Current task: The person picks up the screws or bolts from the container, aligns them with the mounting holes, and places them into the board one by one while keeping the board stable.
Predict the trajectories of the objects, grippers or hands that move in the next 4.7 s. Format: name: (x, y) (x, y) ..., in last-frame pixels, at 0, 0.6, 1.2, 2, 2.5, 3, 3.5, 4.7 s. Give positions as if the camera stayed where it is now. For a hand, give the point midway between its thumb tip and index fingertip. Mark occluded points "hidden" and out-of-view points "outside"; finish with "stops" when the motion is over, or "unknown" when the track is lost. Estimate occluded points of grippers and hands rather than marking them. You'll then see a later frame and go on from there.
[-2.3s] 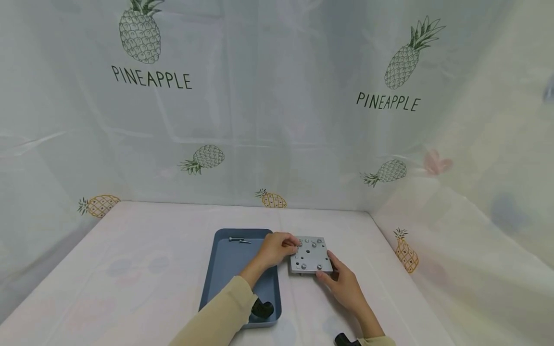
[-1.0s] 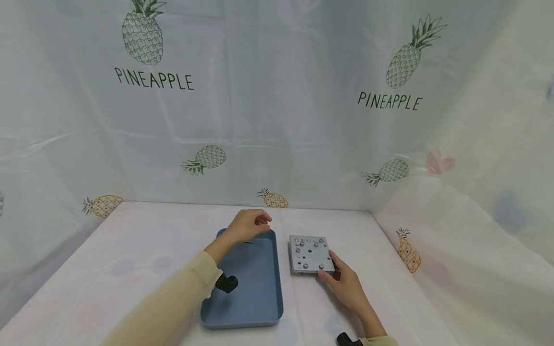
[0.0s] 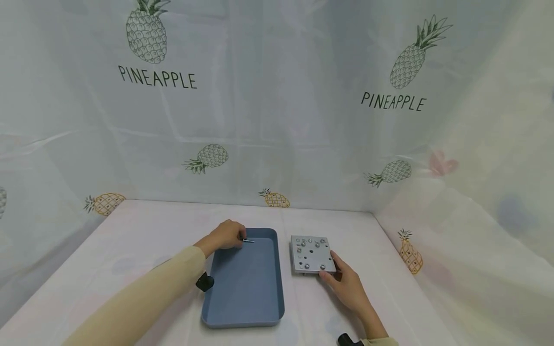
thin silver screw: (248, 241) (248, 242) (247, 242) (255, 237) (274, 243) (291, 248) (300, 253) (302, 259)
left hand: (242, 246) (241, 242) (242, 239) (258, 235) (277, 241) (293, 248) (304, 252) (307, 256)

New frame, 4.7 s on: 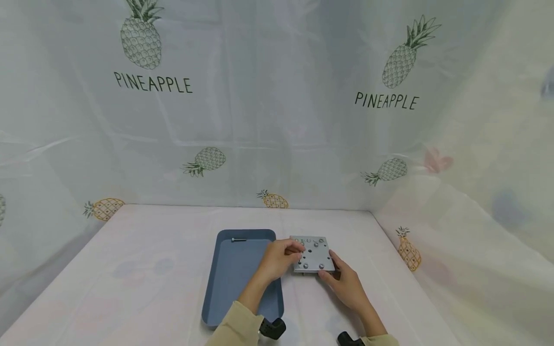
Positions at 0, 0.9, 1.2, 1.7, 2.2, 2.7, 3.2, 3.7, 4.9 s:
left hand: (305, 256) (304, 260) (305, 262) (304, 263) (305, 259) (274, 225) (246, 226) (231, 246) (235, 239)

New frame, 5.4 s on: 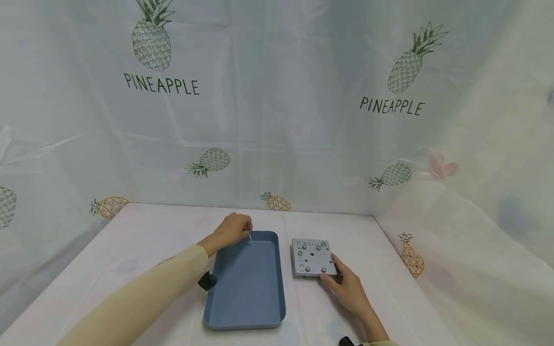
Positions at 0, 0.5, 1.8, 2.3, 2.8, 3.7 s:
long silver bolt: (249, 235) (261, 233) (302, 240) (309, 244) (312, 248) (313, 252)
left hand: (248, 235) (263, 229) (307, 238) (314, 241) (318, 246) (319, 253)

